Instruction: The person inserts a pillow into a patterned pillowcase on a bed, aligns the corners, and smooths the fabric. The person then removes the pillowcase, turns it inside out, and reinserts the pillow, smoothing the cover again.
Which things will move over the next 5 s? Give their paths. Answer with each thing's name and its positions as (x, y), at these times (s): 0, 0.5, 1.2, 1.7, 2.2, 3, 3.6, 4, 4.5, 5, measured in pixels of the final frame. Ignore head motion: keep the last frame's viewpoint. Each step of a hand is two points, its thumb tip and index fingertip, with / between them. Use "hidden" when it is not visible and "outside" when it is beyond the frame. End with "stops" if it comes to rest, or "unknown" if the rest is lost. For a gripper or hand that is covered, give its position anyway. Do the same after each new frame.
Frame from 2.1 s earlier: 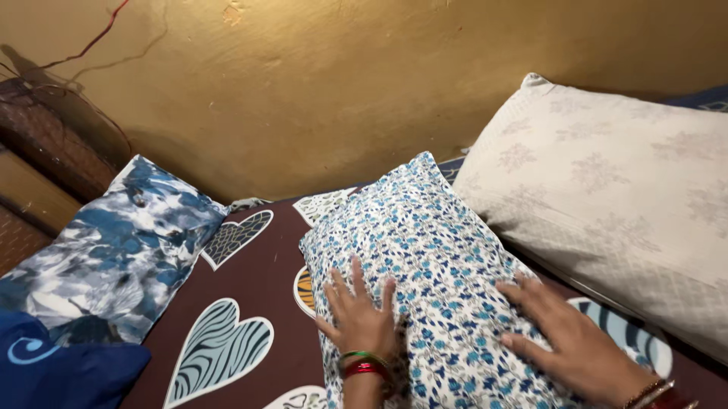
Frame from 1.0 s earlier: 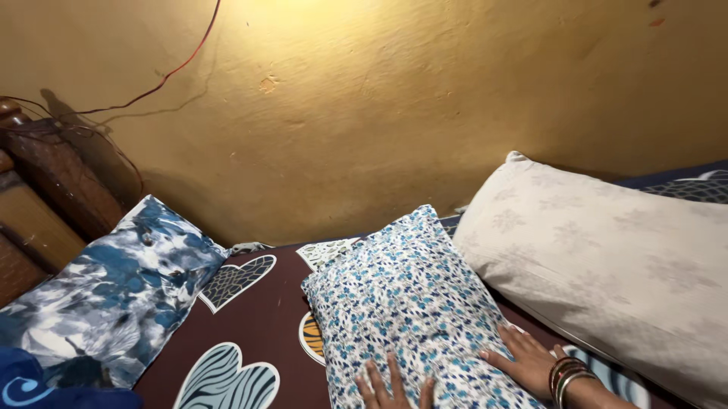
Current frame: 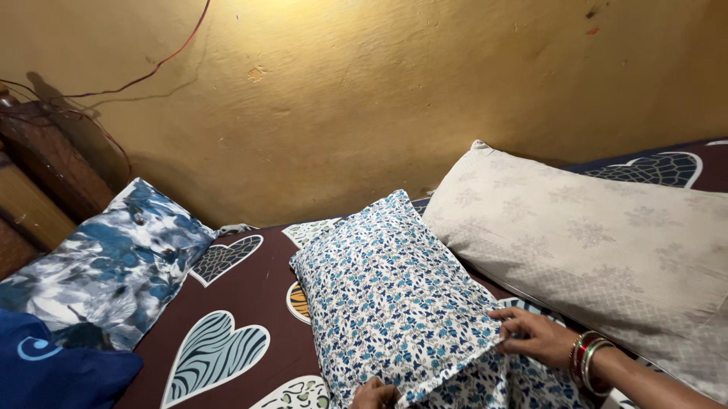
pillow in blue-and-white patterned cover: (404, 318) (402, 318) (352, 280) (402, 318) (402, 323) (402, 323) (402, 323) (385, 313) (230, 326) (36, 354)
left hand: (405, 393)/(402, 396) (357, 378)/(343, 387) (341, 216)/(327, 195) (438, 295)/(432, 280) (371, 337)/(334, 325) (427, 333)/(387, 303) (379, 328)/(341, 318) (353, 344)/(323, 362) (202, 272)/(186, 255) outside
right hand: (501, 345)/(516, 350) (492, 320)/(512, 331) (401, 338)/(399, 328) (523, 319)/(527, 314) (427, 325)/(437, 297) (416, 288)/(415, 260) (401, 307)/(415, 262) (440, 329)/(463, 290) (295, 320)/(309, 300) (45, 378)/(96, 327)

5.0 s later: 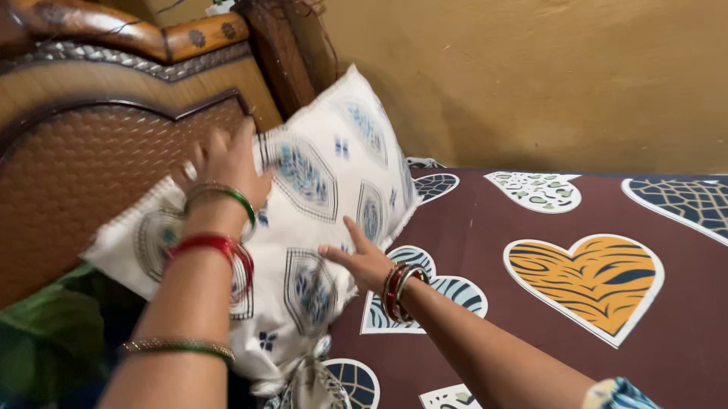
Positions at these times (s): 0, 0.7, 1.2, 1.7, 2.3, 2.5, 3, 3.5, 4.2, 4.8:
loose blue-and-white patterned pillowcase: (311, 389) (311, 389) outside outside outside outside outside outside outside outside
left hand: (274, 177)/(248, 120) (357, 377)/(324, 317) outside/(358, 407) (564, 359)/(530, 335) (657, 333)/(651, 326) outside outside outside outside outside
right hand: (320, 253)/(347, 218) (378, 384)/(386, 314) outside/(440, 347) (637, 371)/(602, 321) outside outside outside outside outside outside

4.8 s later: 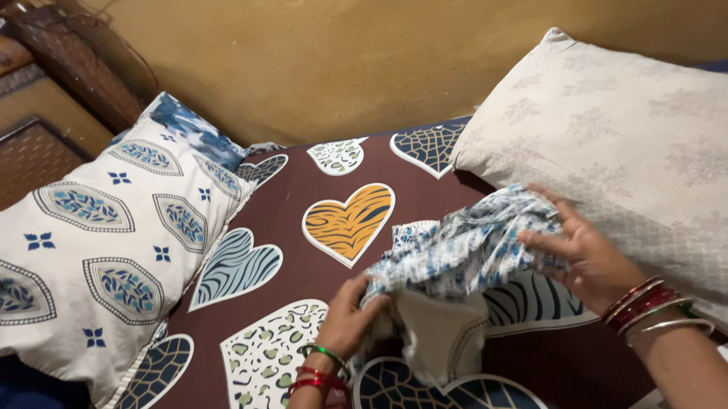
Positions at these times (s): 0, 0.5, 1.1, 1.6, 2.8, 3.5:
loose blue-and-white patterned pillowcase: (455, 273) (454, 279) (454, 276) (447, 293) (418, 210) (464, 163)
left hand: (385, 293)/(376, 274) (377, 284)/(387, 267) (438, 330)/(423, 286) (365, 333)/(368, 311) outside (362, 166)/(371, 160)
right hand: (525, 232)/(531, 191) (538, 223)/(531, 202) (547, 213)/(524, 203) (557, 248)/(558, 203) outside outside

